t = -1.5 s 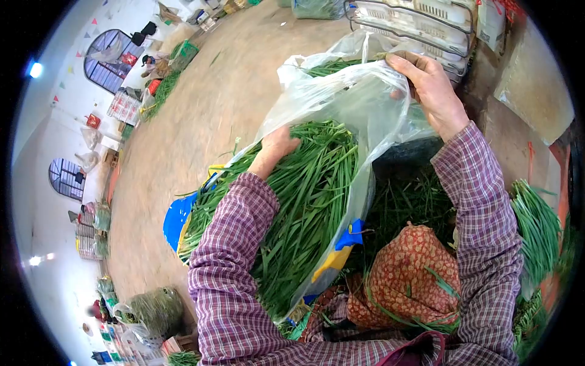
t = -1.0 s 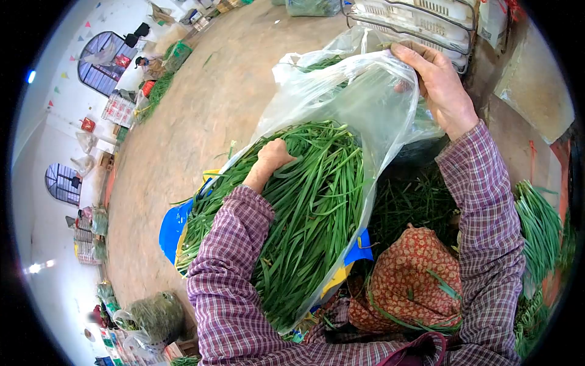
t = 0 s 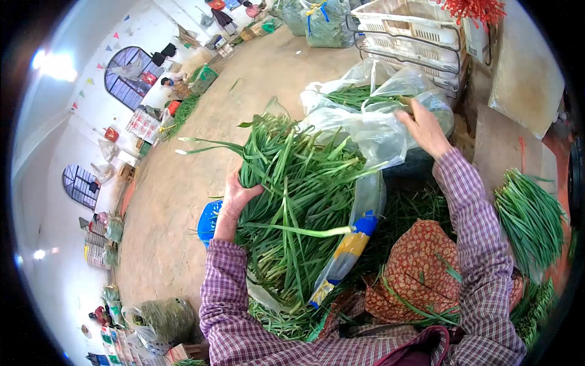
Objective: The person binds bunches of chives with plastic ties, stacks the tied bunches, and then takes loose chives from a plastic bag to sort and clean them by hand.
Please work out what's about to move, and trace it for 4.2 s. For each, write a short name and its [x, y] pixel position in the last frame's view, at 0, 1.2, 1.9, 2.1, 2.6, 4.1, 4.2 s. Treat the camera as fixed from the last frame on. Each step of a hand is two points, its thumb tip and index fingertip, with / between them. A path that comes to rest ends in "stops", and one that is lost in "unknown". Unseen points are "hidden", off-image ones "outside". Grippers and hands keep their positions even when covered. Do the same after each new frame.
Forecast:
clear plastic bag of chives with blue and yellow tape: [320, 197] [302, 215] stops
large bunch of loose chives: [270, 165] [205, 148] [210, 197] [409, 215] [390, 214] [381, 245] [383, 246]
left hand: [265, 188]/[263, 169] [225, 159]/[219, 141] [194, 107]/[254, 61] [382, 178]/[417, 137] [394, 226]/[414, 193] [370, 286]/[380, 278] [372, 286]/[378, 282]
right hand: [399, 112]/[406, 101] [306, 221]/[305, 188] [414, 195]/[402, 182] [469, 261]/[484, 179] [408, 268]/[428, 231] [461, 229]/[467, 180] [456, 251]/[455, 193]

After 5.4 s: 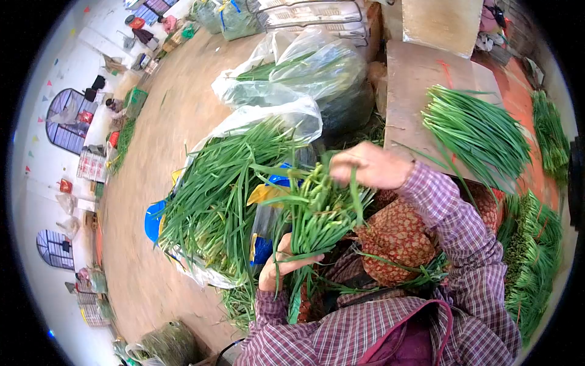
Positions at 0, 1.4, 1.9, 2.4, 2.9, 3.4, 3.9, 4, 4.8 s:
large bunch of loose chives: [315, 220] [344, 222] [342, 232] [337, 216] [339, 211] [325, 212] [323, 207] [329, 207] [312, 214]
left hand: [321, 256]/[318, 232] [328, 252]/[323, 221] [331, 247]/[331, 212] [328, 244]/[319, 212] [329, 240]/[319, 207] [320, 241]/[310, 215] [325, 236]/[315, 215] [330, 238]/[321, 216] [323, 247]/[327, 229]
right hand: [337, 176]/[333, 174] [370, 145]/[368, 116] [338, 210]/[344, 199] [391, 95]/[390, 104] [360, 211]/[350, 176] [409, 119]/[411, 107] [347, 200]/[347, 186] [361, 162]/[367, 155] [337, 198]/[350, 185]

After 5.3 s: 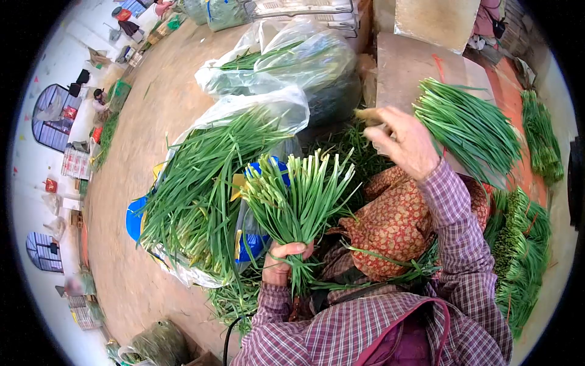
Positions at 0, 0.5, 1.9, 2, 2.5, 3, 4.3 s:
large bunch of loose chives: [297, 209] [292, 209] [283, 213] [284, 212] [289, 210] [297, 210] [301, 213]
left hand: [301, 243]/[308, 237] [295, 248]/[303, 240] [287, 256]/[297, 246] [288, 256]/[299, 245] [298, 251]/[305, 243] [307, 250]/[311, 236] [312, 255]/[310, 230]
right hand: [368, 133]/[366, 118] [373, 122]/[371, 116] [318, 175]/[307, 162] [314, 181]/[306, 167] [345, 116]/[350, 100] [327, 141]/[332, 130] [363, 95]/[372, 92]

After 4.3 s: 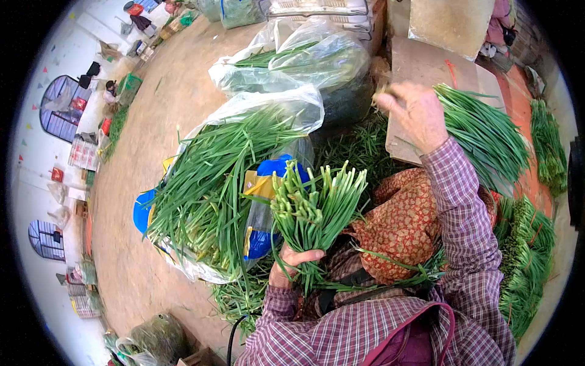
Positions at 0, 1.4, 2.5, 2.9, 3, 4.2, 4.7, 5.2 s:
large bunch of loose chives: [313, 212] [314, 234] [364, 245] [337, 231] [308, 215] [310, 207] [314, 207] [310, 201]
left hand: [321, 254]/[320, 230] [323, 262]/[322, 235] [337, 250]/[352, 230] [338, 247]/[331, 221] [329, 246]/[322, 225] [330, 246]/[331, 234] [334, 241]/[333, 230] [324, 236]/[328, 229]
right hand: [380, 98]/[388, 96] [367, 207]/[354, 192] [411, 212]/[405, 206] [469, 118]/[465, 107] [466, 112]/[462, 103] [322, 171]/[326, 132] [324, 169]/[329, 156] [367, 127]/[365, 120]

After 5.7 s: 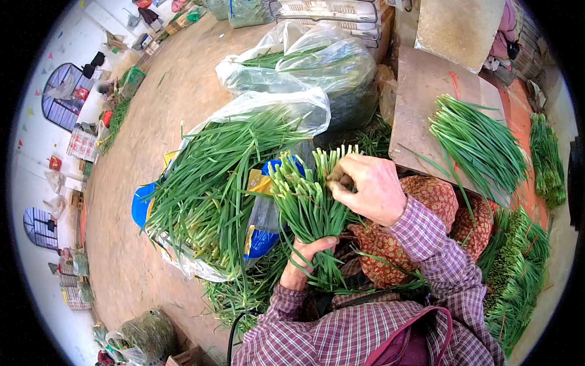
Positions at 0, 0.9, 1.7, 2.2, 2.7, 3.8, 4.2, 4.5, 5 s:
large bunch of loose chives: [314, 206] [308, 205] [281, 199] [291, 190] [306, 196] [279, 204] [300, 201] [297, 197] [286, 197]
small handful of chives: hidden hidden hidden hidden hidden [399, 168] [338, 197] [351, 195] [375, 172]
left hand: [332, 239]/[331, 227] [334, 233]/[322, 207] [303, 231]/[307, 222] [308, 224]/[316, 219] [316, 236]/[325, 225] [302, 242]/[310, 222] [328, 232]/[332, 222] [315, 228]/[324, 215] [307, 220]/[312, 209]
right hand: [333, 189]/[343, 181] [330, 179]/[340, 175] [377, 197]/[375, 171] [345, 240]/[335, 226] [355, 172]/[344, 138] [381, 127]/[380, 121] [301, 190]/[307, 164] [319, 171]/[320, 171] [367, 124]/[362, 128]

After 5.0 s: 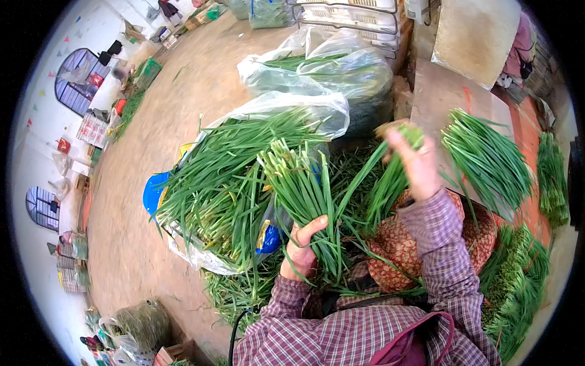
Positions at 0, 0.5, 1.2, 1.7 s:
small handful of chives: [391, 176] [371, 193] [367, 201] [390, 180]
left hand: [323, 218]/[327, 209] [335, 223]/[333, 205] [338, 226]/[336, 207] [326, 225]/[328, 208]
right hand: [388, 130]/[382, 133] [348, 162]/[349, 162] [332, 184]/[336, 167] [364, 150]/[370, 151]

